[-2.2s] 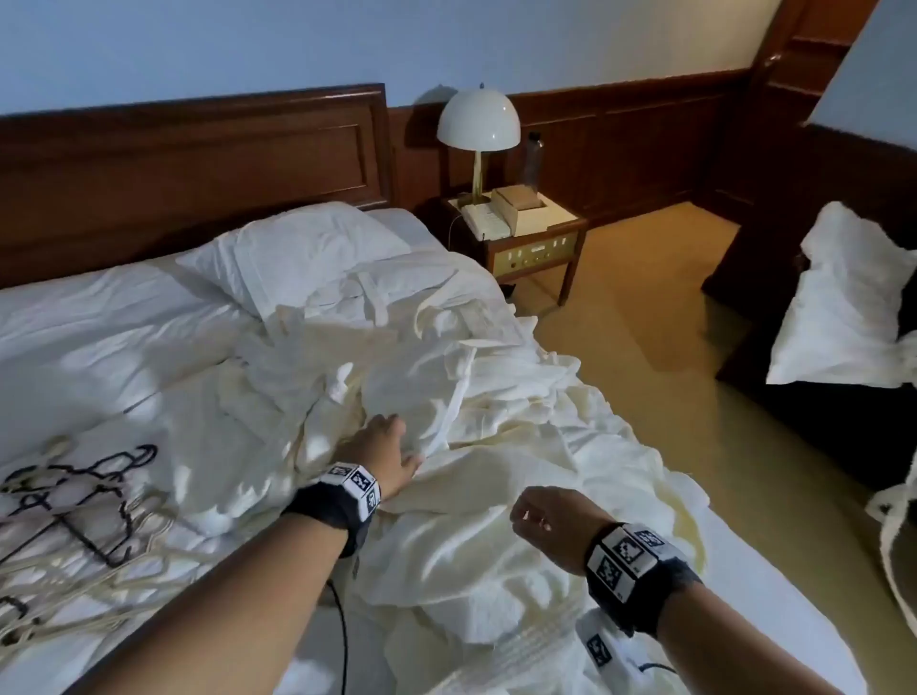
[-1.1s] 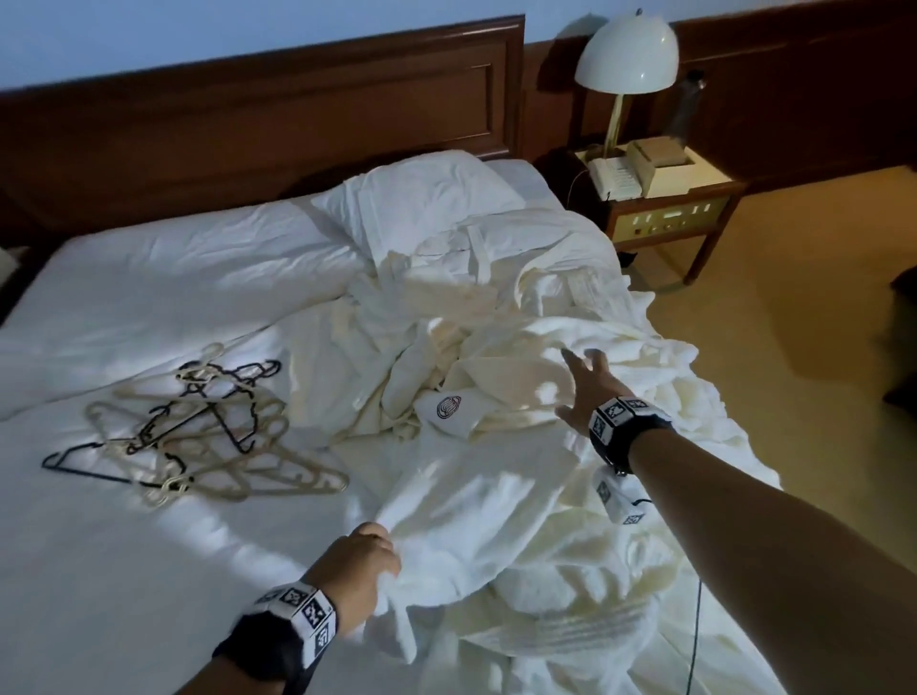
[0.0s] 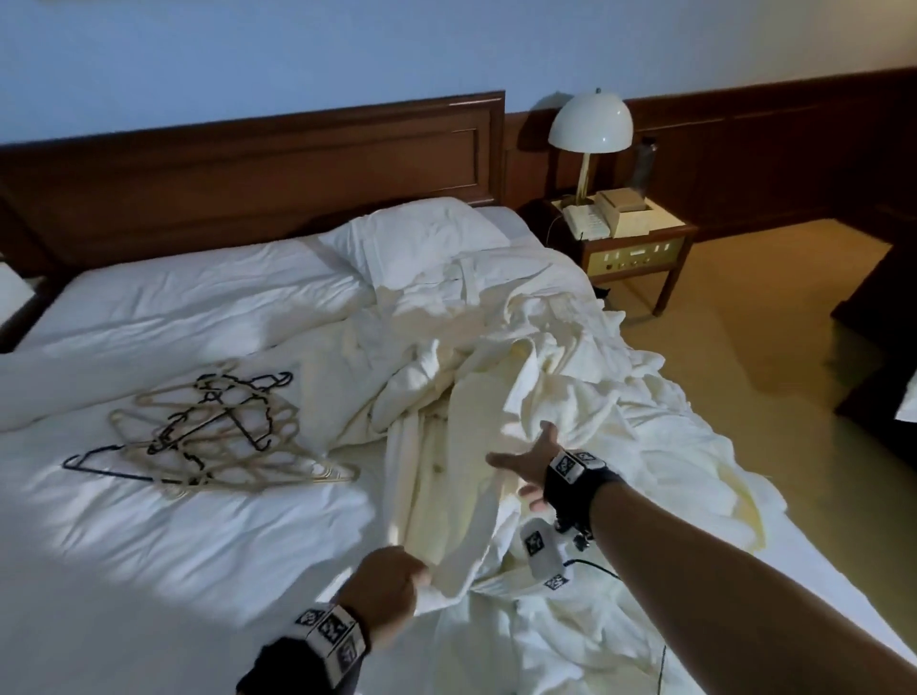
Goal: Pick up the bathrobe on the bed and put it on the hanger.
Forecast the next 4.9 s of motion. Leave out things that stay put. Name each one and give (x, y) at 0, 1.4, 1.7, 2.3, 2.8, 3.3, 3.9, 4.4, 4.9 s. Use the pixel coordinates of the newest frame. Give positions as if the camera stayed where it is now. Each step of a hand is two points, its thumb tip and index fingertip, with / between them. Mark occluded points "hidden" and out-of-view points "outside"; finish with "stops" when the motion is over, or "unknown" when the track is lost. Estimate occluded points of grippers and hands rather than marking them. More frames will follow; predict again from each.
white bathrobe: (473, 459) (474, 532) (474, 532) (472, 469) (545, 502) (477, 547) (431, 565) (436, 595) (27, 684)
left hand: (425, 575)/(423, 591) (340, 590)/(348, 595) (363, 491)/(371, 489) (395, 480)/(400, 460) (473, 516)/(481, 494) outside/(361, 658) (350, 666)/(359, 616) (414, 686)/(409, 690) outside
right hand: (487, 457)/(534, 426) (512, 589)/(519, 562) (527, 460)/(535, 435) (519, 422)/(515, 401) (636, 609)/(613, 573) (489, 619)/(494, 599) (441, 689)/(462, 590) outside outside

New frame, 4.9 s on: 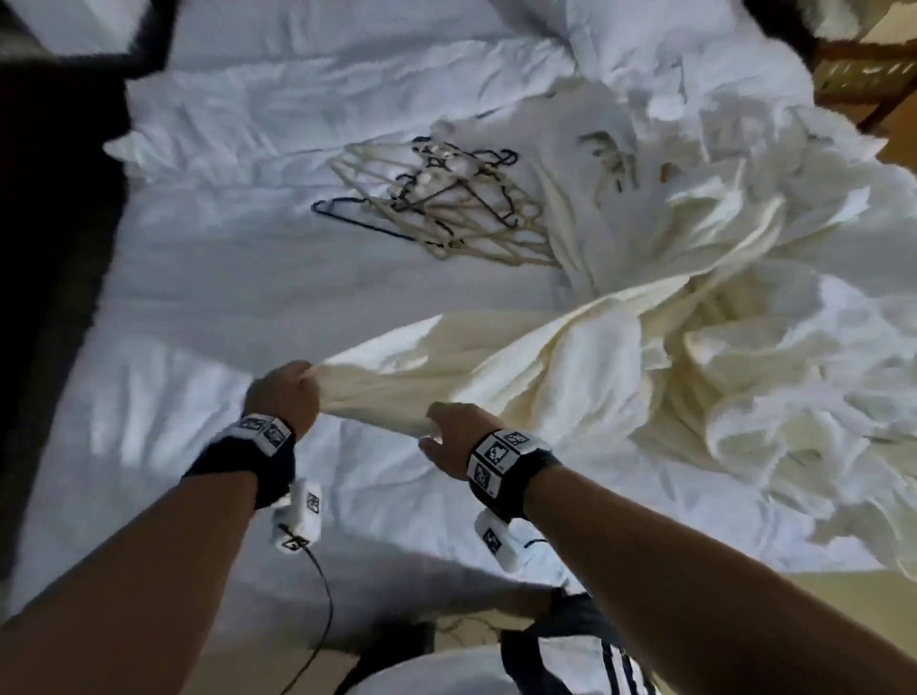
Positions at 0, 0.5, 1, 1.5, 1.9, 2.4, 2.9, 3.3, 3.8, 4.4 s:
white bathrobe: (559, 358) (279, 359) (369, 304) (395, 352) (373, 352) (352, 364) (285, 381) (166, 482) (164, 540) (171, 599)
beige plastic hanger: hidden hidden (365, 176) (365, 176) (365, 176) (373, 206) (243, 213) (32, 340) outside (67, 493)
left hand: (308, 377)/(311, 386) (33, 425)/(46, 429) (271, 309)/(267, 297) (291, 305)/(293, 291) (241, 325)/(236, 322) (184, 385)/(177, 387) (56, 419)/(47, 414) outside outside outside
right hand: (421, 442)/(428, 425) (269, 416)/(272, 401) (446, 295)/(421, 240) (440, 360)/(450, 363) (427, 269)/(433, 239) (389, 256)/(419, 278) (337, 297)/(356, 317) (203, 375)/(245, 403) (188, 529)/(231, 530) (99, 454)/(88, 482)

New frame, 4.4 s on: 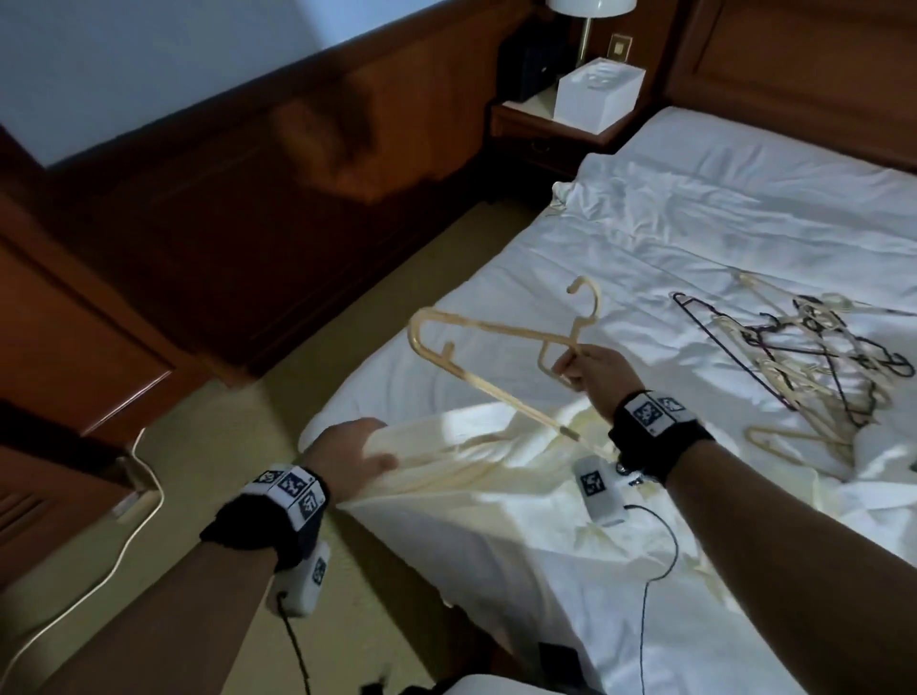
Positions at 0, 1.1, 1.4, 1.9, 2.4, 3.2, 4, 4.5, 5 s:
white bathrobe: (530, 480) (642, 392) (708, 498) (711, 487) (712, 493) (700, 505) (664, 508) (673, 517) (651, 471)
beige plastic hanger: (530, 373) (672, 365) (707, 451) (736, 467) (641, 504) (634, 485) (618, 449) (617, 488) (562, 400)
left hand: (399, 456)/(384, 430) (527, 261)/(527, 249) (655, 404)/(661, 364) (651, 350)/(668, 356) (650, 400)/(629, 381) (652, 456)/(665, 381) (588, 437)/(611, 403) (577, 475)/(573, 447) (572, 374)/(561, 363)
right hand: (567, 365)/(553, 376) (708, 242)/(715, 260) (738, 332)/(765, 358) (758, 412)/(771, 409) (673, 441)/(674, 475) (647, 437)/(648, 467) (683, 473)/(695, 447) (744, 471)/(743, 457) (645, 499)/(641, 470)

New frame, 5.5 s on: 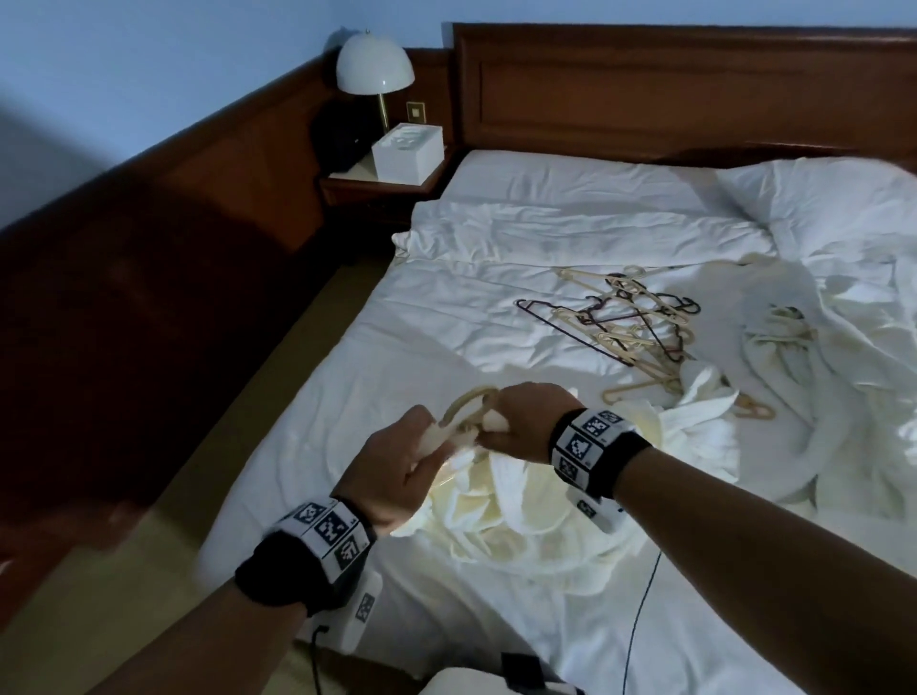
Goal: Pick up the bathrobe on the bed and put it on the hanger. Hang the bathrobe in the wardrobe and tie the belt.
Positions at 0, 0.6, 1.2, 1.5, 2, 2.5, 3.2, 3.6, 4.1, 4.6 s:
white bathrobe: (523, 502) (584, 494) (551, 531) (332, 626) hidden hidden hidden hidden hidden hidden
beige plastic hanger: (480, 444) (552, 403) (472, 447) (243, 497) hidden hidden hidden hidden hidden hidden
left hand: (449, 442)/(431, 443) (467, 441)/(479, 421) (398, 499)/(385, 483) (114, 582)/(104, 602) unknown
right hand: (473, 436)/(483, 414) (596, 400)/(612, 389) (496, 435)/(532, 410) (266, 477)/(292, 460) unknown

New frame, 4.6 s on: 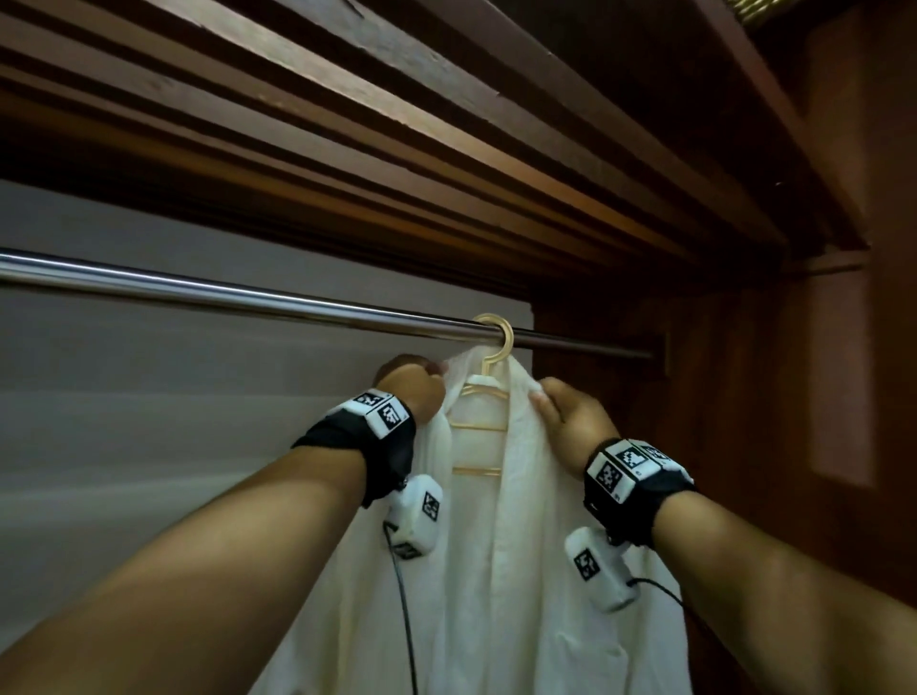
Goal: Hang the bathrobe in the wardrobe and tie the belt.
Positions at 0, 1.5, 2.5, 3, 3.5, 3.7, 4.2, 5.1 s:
white bathrobe: (494, 545) (461, 626) (509, 676) (492, 675) (513, 661) (527, 653) (505, 642) (531, 682)
beige plastic hanger: (481, 427) (492, 476) stops
left hand: (432, 365)/(432, 372) outside/(362, 662) outside outside outside outside outside outside
right hand: (533, 389)/(535, 409) outside/(602, 670) outside outside outside outside outside outside

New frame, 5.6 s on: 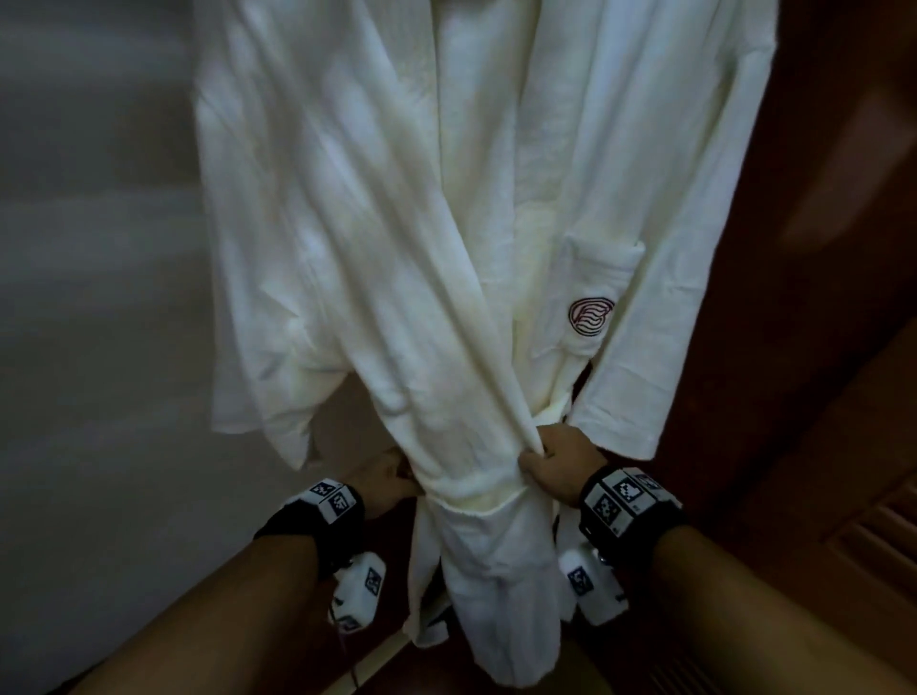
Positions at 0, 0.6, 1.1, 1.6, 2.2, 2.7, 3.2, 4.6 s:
white bathrobe: (480, 287) (443, 284) (463, 285) (458, 292) (462, 300) (455, 303) (419, 280) (435, 312)
left hand: (445, 495)/(441, 452) (317, 446)/(307, 450) (298, 481)/(297, 448) (377, 442)/(407, 442) (422, 458)/(400, 489) (437, 469)/(435, 471) (383, 479)/(376, 476) (398, 493)/(398, 491)
right hand: (517, 453)/(524, 467) (510, 433)/(513, 446) (508, 422)/(510, 426) (489, 459)/(461, 429) (417, 510)/(439, 507) (446, 448)/(459, 414) (505, 260)/(501, 219) (486, 389)/(485, 379)

